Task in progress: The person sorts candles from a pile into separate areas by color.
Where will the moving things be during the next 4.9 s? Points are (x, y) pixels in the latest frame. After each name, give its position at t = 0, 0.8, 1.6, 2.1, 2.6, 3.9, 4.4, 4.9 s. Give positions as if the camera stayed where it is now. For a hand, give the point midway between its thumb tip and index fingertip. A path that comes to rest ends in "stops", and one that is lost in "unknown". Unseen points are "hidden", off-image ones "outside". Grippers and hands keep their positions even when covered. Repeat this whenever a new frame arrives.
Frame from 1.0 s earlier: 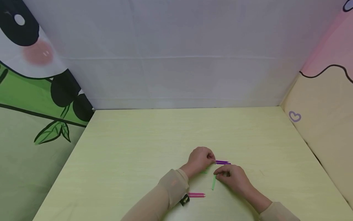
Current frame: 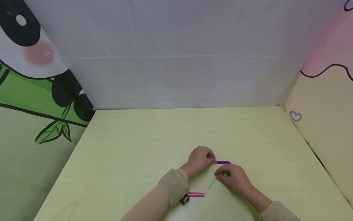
green candle: (212, 182) (210, 182) (209, 179) (209, 178) (209, 176) (208, 169) (206, 165) (204, 163)
left hand: (210, 160) (207, 161) (202, 163) (200, 164) (197, 165) (192, 169) (191, 171) (191, 172)
right hand: (211, 175) (211, 176) (211, 177) (211, 176) (212, 175) (209, 167) (208, 165) (206, 162)

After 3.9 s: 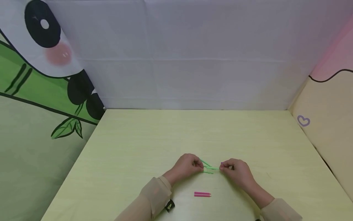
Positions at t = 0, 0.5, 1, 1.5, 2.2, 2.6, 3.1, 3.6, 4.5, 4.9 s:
green candle: (213, 169) (212, 166) (210, 163) (208, 161) (206, 160) (205, 158) (205, 157) (205, 154) (203, 156) (202, 156)
right hand: (215, 167) (214, 165) (212, 163) (210, 160) (208, 158) (207, 157) (207, 156) (207, 154) (204, 156) (203, 156)

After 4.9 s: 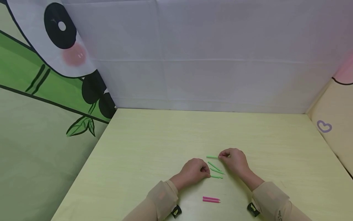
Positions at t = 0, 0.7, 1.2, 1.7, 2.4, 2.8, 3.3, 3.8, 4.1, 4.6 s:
green candle: (217, 177) (217, 177) (217, 176) (216, 176) (214, 173) (214, 171) (216, 165) (215, 164) (213, 165) (211, 164)
left hand: (204, 175) (205, 175) (205, 174) (203, 174) (201, 171) (202, 168) (203, 164) (202, 162) (200, 163) (199, 162)
right hand: (214, 157) (215, 157) (217, 157) (217, 160) (217, 162) (218, 164) (220, 163) (219, 166) (217, 170) (215, 174)

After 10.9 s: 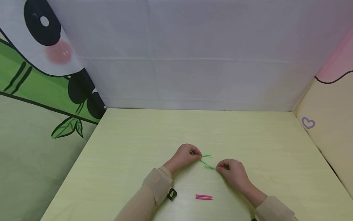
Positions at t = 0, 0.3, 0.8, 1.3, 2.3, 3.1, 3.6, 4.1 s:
green candle: (210, 167) (210, 165) (212, 162) (212, 160) (212, 157) (211, 155) stops
right hand: (212, 168) (213, 166) (213, 164) (214, 162) (214, 159) (212, 156) stops

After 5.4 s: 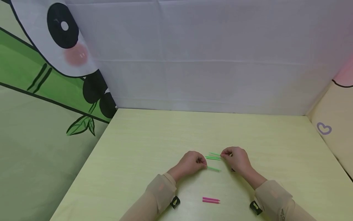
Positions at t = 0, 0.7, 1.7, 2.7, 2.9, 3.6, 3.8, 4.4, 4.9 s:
right hand: (216, 155) (214, 155) (213, 155) (213, 156) (213, 157) (215, 158) (216, 159) (218, 163) (218, 166)

